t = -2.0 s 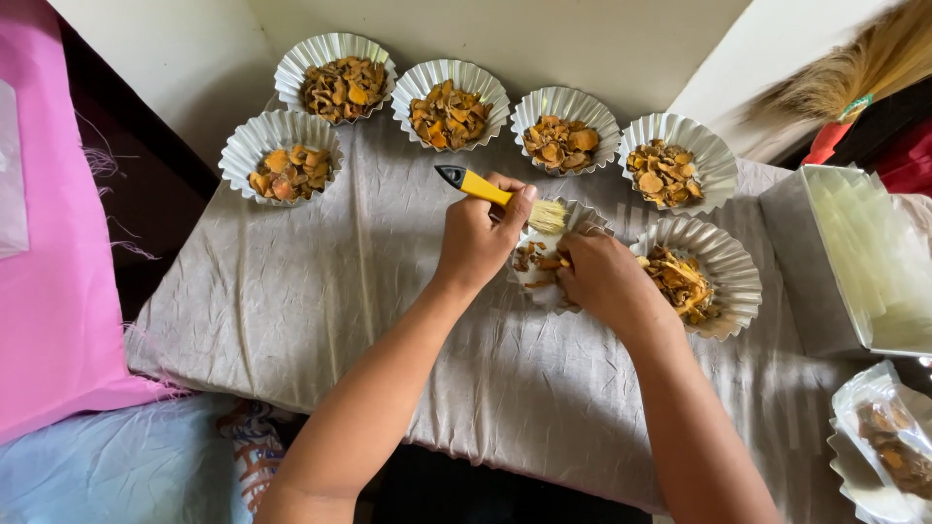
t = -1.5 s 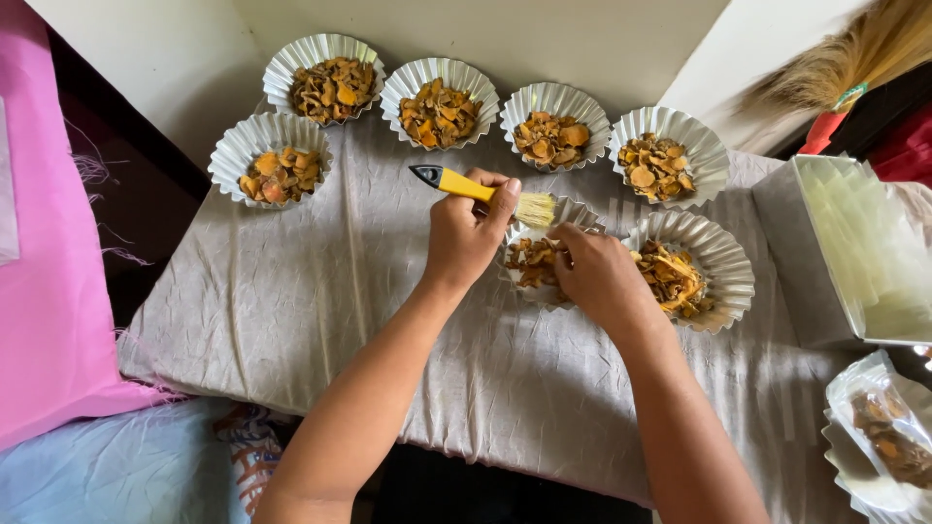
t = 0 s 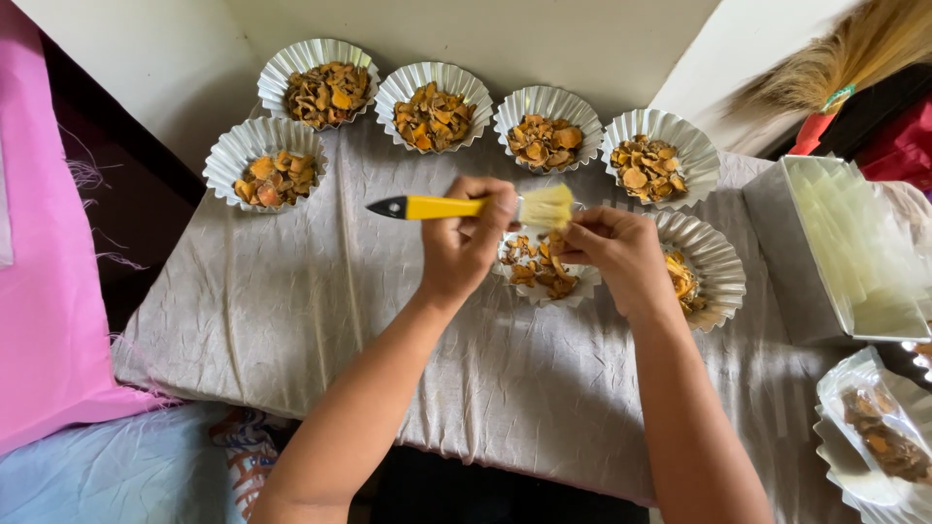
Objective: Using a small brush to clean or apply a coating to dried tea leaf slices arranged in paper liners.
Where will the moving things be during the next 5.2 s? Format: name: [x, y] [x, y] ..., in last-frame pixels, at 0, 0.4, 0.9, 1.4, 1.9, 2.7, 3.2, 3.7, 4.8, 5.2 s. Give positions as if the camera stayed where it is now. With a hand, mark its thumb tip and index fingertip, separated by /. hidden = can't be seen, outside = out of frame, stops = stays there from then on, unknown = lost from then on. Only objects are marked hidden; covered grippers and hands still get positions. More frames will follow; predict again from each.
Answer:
yellow-handled brush: [472, 208] [494, 215] [482, 202] [476, 199] [490, 210] [483, 202] [472, 199] [473, 199] [491, 215] [470, 198]
dried orange-brown slice: [561, 234] [574, 224] [673, 264] hidden hidden hidden hidden hidden hidden hidden
dried orange-brown slice: hidden hidden hidden hidden [572, 231] [662, 248] hidden hidden hidden hidden
dried orange-brown slice: hidden hidden hidden hidden hidden hidden hidden hidden [580, 221] [665, 257]
right hand: [567, 232]/[566, 224] [572, 224]/[574, 219] [684, 262]/[678, 265] [552, 272]/[555, 265] [559, 240]/[564, 222] [680, 248]/[674, 240] [538, 273]/[545, 254] [545, 258]/[549, 259] [575, 228]/[573, 224] [676, 254]/[675, 264]

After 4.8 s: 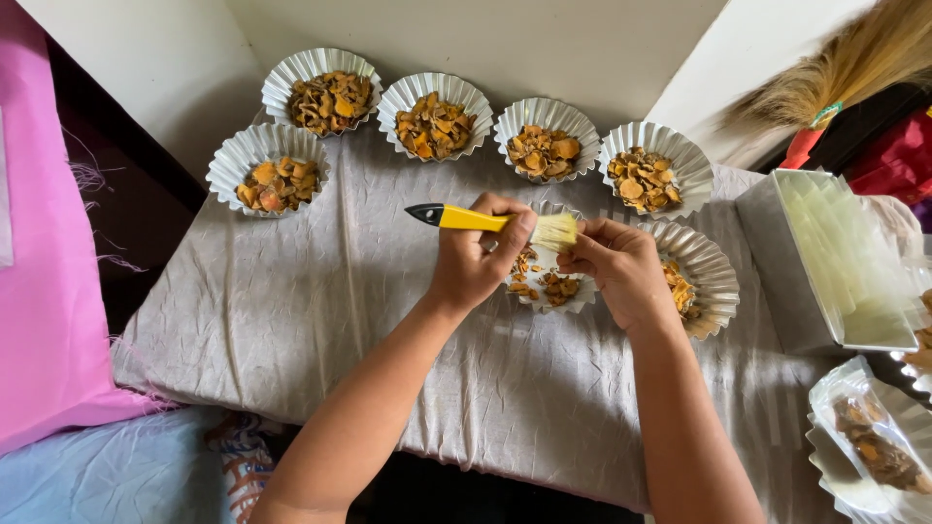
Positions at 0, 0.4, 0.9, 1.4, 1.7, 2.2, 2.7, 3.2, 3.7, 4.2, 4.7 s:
yellow-handled brush: [492, 224] [472, 207] [470, 206] [473, 208] [494, 222] [477, 206] [472, 202] [460, 196] [472, 205] [485, 210] [473, 203]
dried orange-brown slice: [578, 231] [661, 267] hidden hidden hidden hidden hidden hidden hidden hidden hidden
dried orange-brown slice: hidden hidden hidden hidden [578, 239] [608, 246] hidden hidden hidden hidden hidden
dried orange-brown slice: hidden hidden hidden hidden hidden hidden hidden hidden [559, 239] [596, 228] hidden
left hand: [528, 218]/[525, 215] [506, 202]/[507, 200] [506, 196]/[505, 197] [511, 200]/[507, 199] [526, 217]/[525, 217] [513, 205]/[512, 207] [505, 198]/[506, 200] [494, 185]/[493, 190] [511, 199]/[509, 202] [521, 206]/[518, 208] [509, 196]/[507, 199]
right hand: [574, 238]/[571, 234] [672, 264]/[671, 274] [562, 278]/[566, 261] [554, 274]/[554, 266] [572, 239]/[570, 228] [623, 239]/[619, 223] [671, 250]/[665, 241] [525, 280]/[524, 259] [561, 250]/[557, 239] [609, 234]/[604, 222] [638, 253]/[636, 238]

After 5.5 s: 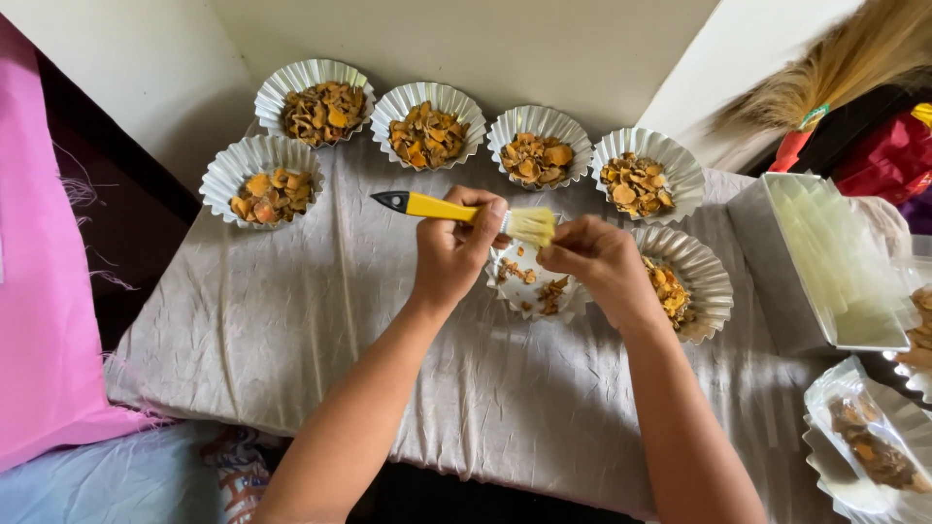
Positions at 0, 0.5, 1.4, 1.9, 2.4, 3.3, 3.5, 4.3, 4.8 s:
dried orange-brown slice: [548, 245] [596, 227] hidden hidden hidden hidden hidden hidden hidden
left hand: [502, 207]/[502, 211] [504, 209]/[503, 212] [495, 198]/[496, 209] [485, 192]/[486, 201] [485, 191]/[485, 201] [502, 203]/[504, 210] [495, 201]/[498, 210] [498, 205]/[499, 211] [491, 198]/[493, 203]
right hand: [544, 255]/[549, 238] [596, 252]/[604, 234] [530, 283]/[532, 272] [544, 307]/[545, 298] [515, 291]/[517, 249] [555, 245]/[556, 235] [566, 238]/[562, 229] [666, 268]/[662, 264] [525, 310]/[533, 291]

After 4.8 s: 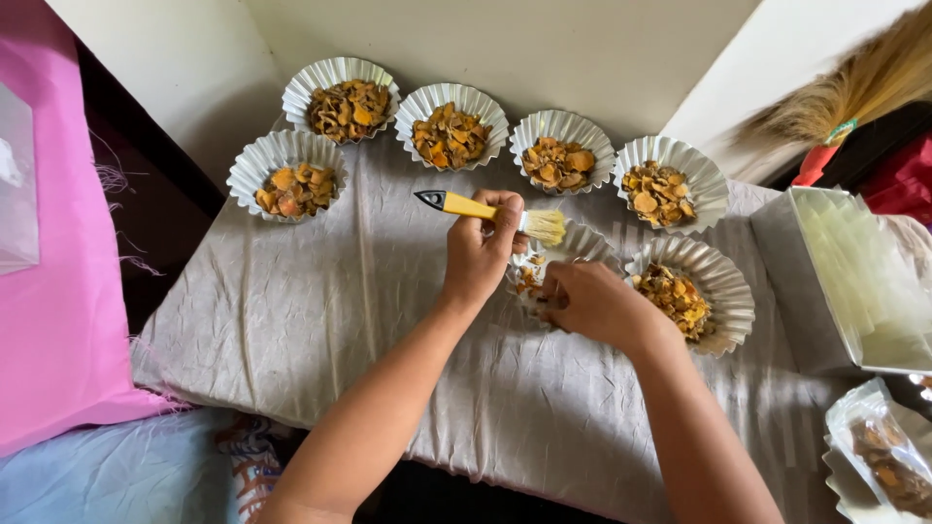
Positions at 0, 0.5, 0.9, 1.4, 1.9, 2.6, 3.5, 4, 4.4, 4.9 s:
left hand: [516, 203]/[517, 207] [500, 196]/[505, 207] [497, 195]/[503, 207] [501, 197]/[504, 206] [503, 197]/[506, 206] [503, 198]/[508, 205] [525, 210]/[525, 218] [512, 200]/[514, 210] [505, 198]/[508, 209] [499, 194]/[504, 202]
right hand: [544, 316]/[552, 297] [534, 301]/[546, 272] [525, 292]/[537, 260] [531, 284]/[528, 273] [543, 300]/[531, 285] [564, 263]/[562, 248] [676, 282]/[671, 282] [545, 293]/[543, 284] [521, 298]/[533, 274] [559, 268]/[560, 255]

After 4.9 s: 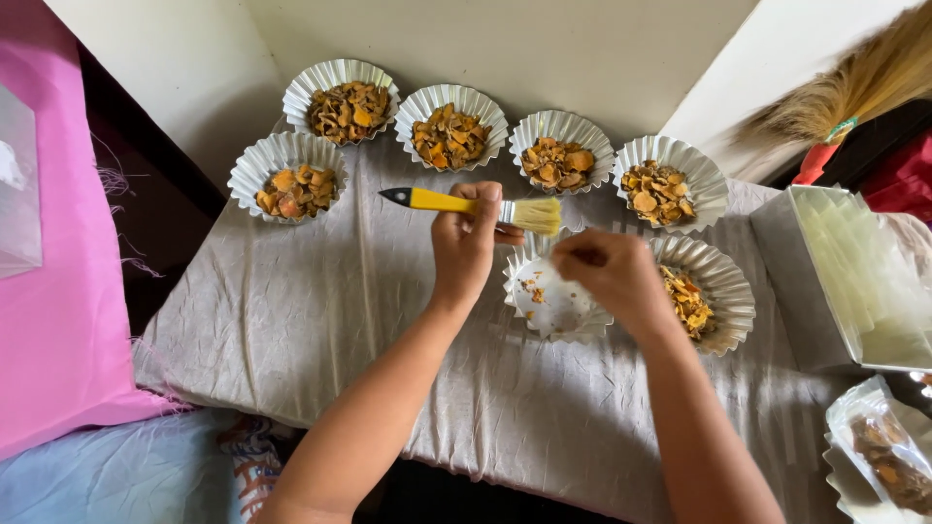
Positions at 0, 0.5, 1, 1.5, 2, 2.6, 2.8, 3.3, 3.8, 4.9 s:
yellow-handled brush: [472, 205] [499, 222] [484, 211] [484, 212] [482, 211] [478, 211] [477, 211] [489, 219] [490, 216] [479, 210]
dried orange-brown slice: hidden hidden hidden hidden hidden hidden hidden [581, 244] [692, 284] hidden
left hand: [493, 193]/[498, 200] [526, 212]/[526, 220] [513, 205]/[514, 213] [508, 199]/[509, 208] [504, 198]/[506, 209] [501, 197]/[502, 208] [501, 197]/[502, 208] [516, 205]/[517, 212] [517, 208]/[518, 217] [501, 197]/[505, 207]
right hand: [555, 266]/[556, 253] [595, 248]/[594, 238] [673, 261]/[675, 254] [525, 300]/[544, 267] [544, 285]/[539, 278] [520, 288]/[519, 280] [522, 288]/[528, 285] [572, 252]/[572, 248] [703, 285]/[698, 288] [529, 278]/[533, 277]

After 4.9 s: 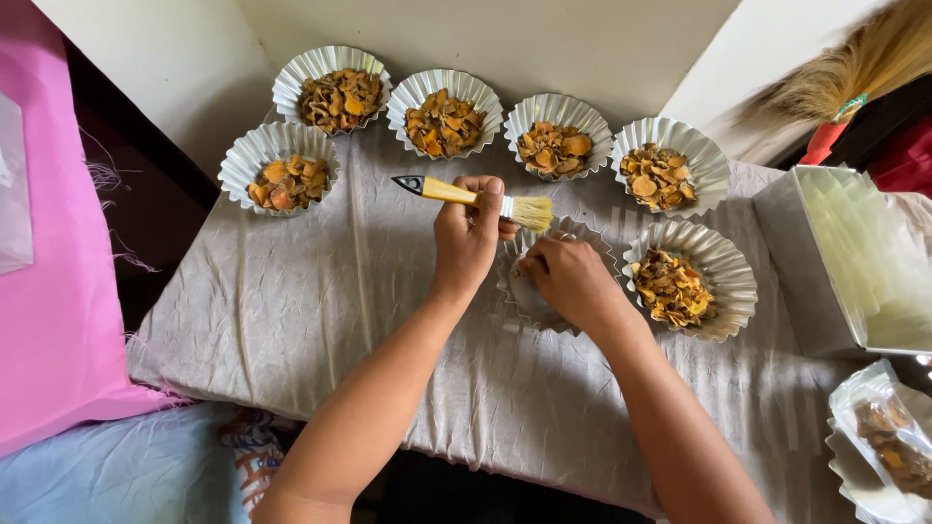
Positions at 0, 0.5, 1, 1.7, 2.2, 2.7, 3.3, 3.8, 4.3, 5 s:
fluted silver tin: [558, 275] [558, 275] [558, 275] [548, 261] [536, 259] [541, 258] [540, 259] [540, 259] [540, 259] hidden
left hand: [494, 184]/[499, 194] [491, 183]/[498, 186] [513, 198]/[516, 207] [490, 179]/[492, 187] [489, 177]/[489, 191] [511, 191]/[508, 202] [515, 194]/[510, 197] [512, 192]/[507, 195] [503, 184]/[500, 186] [502, 183]/[501, 188]
right hand: [526, 266]/[531, 266] [569, 236]/[567, 235] [692, 257]/[695, 242] [551, 323]/[557, 324] [582, 275]/[575, 261] [567, 254]/[559, 232] [592, 245]/[579, 227] [594, 239]/[611, 235] [540, 315]/[549, 275] unknown

